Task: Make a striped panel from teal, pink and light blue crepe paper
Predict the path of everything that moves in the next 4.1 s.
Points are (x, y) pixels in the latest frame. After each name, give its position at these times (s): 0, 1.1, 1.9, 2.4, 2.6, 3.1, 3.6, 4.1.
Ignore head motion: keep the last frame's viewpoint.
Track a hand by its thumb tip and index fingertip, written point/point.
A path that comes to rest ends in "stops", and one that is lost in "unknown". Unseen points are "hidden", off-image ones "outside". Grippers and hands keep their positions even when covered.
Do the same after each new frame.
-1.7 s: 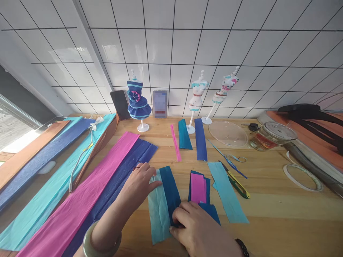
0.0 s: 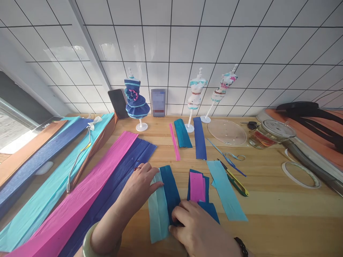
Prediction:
dark teal crepe paper strip: (170, 191) (173, 196) stops
left hand: (162, 182)/(160, 174) (163, 185)/(163, 179) (170, 208)/(165, 186) (168, 199)/(164, 187) (166, 200)/(164, 187) (167, 207)/(164, 186) (169, 215)/(164, 186) (168, 215)/(164, 186)
right hand: (177, 232)/(176, 236) (172, 243)/(166, 230) (187, 239)/(171, 228) (180, 240)/(177, 246) (181, 237)/(171, 233) (180, 236)/(178, 239) (183, 239)/(180, 245) (179, 239)/(176, 240)

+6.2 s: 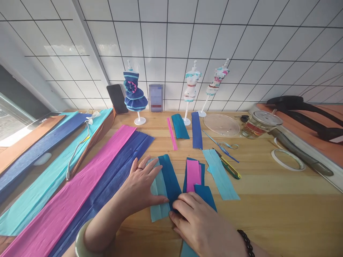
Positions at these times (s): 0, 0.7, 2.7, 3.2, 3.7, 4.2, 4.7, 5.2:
roll of white double-sided tape: (287, 159) (287, 159) (197, 225) (187, 230) (185, 211) (175, 191) (169, 168) (172, 171)
stack of pink, teal and light blue crepe paper strips: (197, 190) (197, 190) (197, 190) (197, 190) (197, 190) (197, 190) (198, 199) (202, 196)
left hand: (167, 200)/(163, 168) (161, 194)/(162, 167) (166, 191)/(161, 191) (153, 189)/(151, 188) (132, 164)/(147, 158) (167, 203)/(163, 207) (163, 173)/(165, 176) (166, 175)/(168, 178)
right hand: (176, 219)/(176, 220) (181, 206)/(180, 205) unknown

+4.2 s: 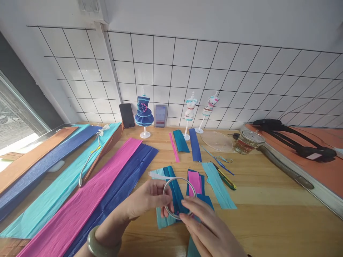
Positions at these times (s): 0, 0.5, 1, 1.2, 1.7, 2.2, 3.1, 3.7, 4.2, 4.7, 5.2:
short light blue crepe paper strip: (162, 201) (162, 201) (162, 201) (162, 201) (162, 201) (162, 201) (162, 201) (167, 205) (158, 179) (161, 197) (164, 197)
roll of white double-sided tape: (180, 198) (175, 176) (179, 178) (180, 179) (181, 180) (181, 180) (185, 183) (203, 172) (207, 174) stops
stack of pink, teal and light blue crepe paper strips: (199, 198) (200, 206) (205, 204) (209, 203) (213, 201) (216, 202) stops
left hand: (177, 200)/(173, 205) (171, 178)/(172, 181) (173, 180)/(174, 184) (174, 182)/(175, 185) (173, 181)/(176, 185) (175, 182)/(175, 185) (177, 186)/(181, 186) (180, 188)/(179, 192) (167, 177)/(168, 178) (164, 171)/(163, 172) (166, 181)/(164, 183)
right hand: (194, 226)/(181, 218) (194, 255)/(185, 249) (195, 251)/(191, 236) (205, 248)/(199, 232) (217, 237)/(206, 226) (209, 231)/(197, 209) (191, 195)/(187, 201) (205, 187)/(200, 186) (210, 184)/(208, 187) (210, 182)/(210, 183) (210, 182)/(209, 184)

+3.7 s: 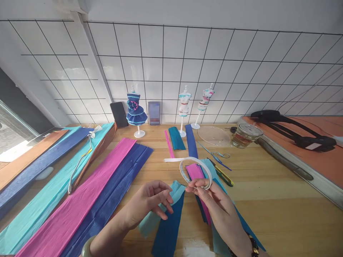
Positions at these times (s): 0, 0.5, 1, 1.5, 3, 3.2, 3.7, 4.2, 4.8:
short light blue crepe paper strip: (161, 208) (153, 181) (155, 199) (159, 199) (150, 173) (153, 181) (143, 180) (142, 179) (136, 182)
roll of white double-sided tape: (196, 174) (199, 175) (200, 174) (200, 176) (198, 179) (208, 175) (207, 178) (204, 181) (203, 179)
left hand: (173, 191)/(172, 194) (160, 180)/(161, 180) (156, 173)/(156, 173) (159, 183)/(158, 185) (164, 185)/(165, 191) (157, 176)/(163, 176) (137, 162)/(137, 161) (141, 177)/(146, 168) (170, 190)/(167, 193)
right hand: (199, 188)/(195, 187) (204, 184)/(203, 188) (205, 182)/(205, 183) (204, 183)/(204, 184) (205, 181)/(202, 187) (215, 177)/(213, 182) (212, 179)/(211, 183) (209, 181)/(207, 187) (209, 179)/(206, 187)

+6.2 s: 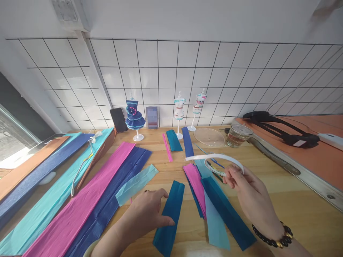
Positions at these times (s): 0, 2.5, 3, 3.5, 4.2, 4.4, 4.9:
dark teal crepe paper strip: (170, 216) (156, 188) stops
roll of white double-sided tape: (223, 166) (206, 215) (205, 199) (207, 188) (210, 192) (206, 194) (202, 191)
left hand: (173, 224)/(168, 202) (162, 202)/(159, 206) (160, 197)/(154, 205) (160, 196)/(153, 203) (153, 205)/(147, 210) (149, 208)/(143, 213) (148, 210)/(141, 215)
right hand: (230, 169)/(231, 181) (194, 202)/(187, 190) (189, 192)/(198, 207) (192, 182)/(200, 193) (190, 183)/(199, 189) (188, 185)/(195, 189) (187, 186)/(192, 191)

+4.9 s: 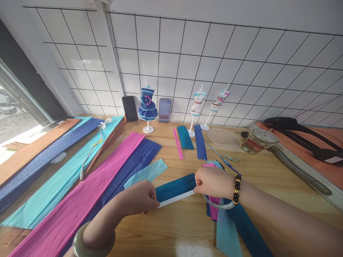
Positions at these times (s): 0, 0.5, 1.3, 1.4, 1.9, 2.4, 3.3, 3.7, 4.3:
left hand: (157, 207)/(150, 211) (155, 206)/(150, 209) (153, 208)/(150, 209) (154, 207)/(150, 209) (154, 206)/(147, 208) (153, 206)/(150, 205) (173, 197)/(178, 196) (172, 192)/(179, 195) (172, 193)/(178, 197)
right hand: (200, 188)/(207, 195) (197, 189)/(204, 195) (195, 190)/(202, 194) (195, 190)/(203, 194) (196, 189)/(204, 193) (194, 190)/(198, 187) (198, 190)/(200, 193) (200, 188)/(204, 195) (205, 186)/(209, 197)

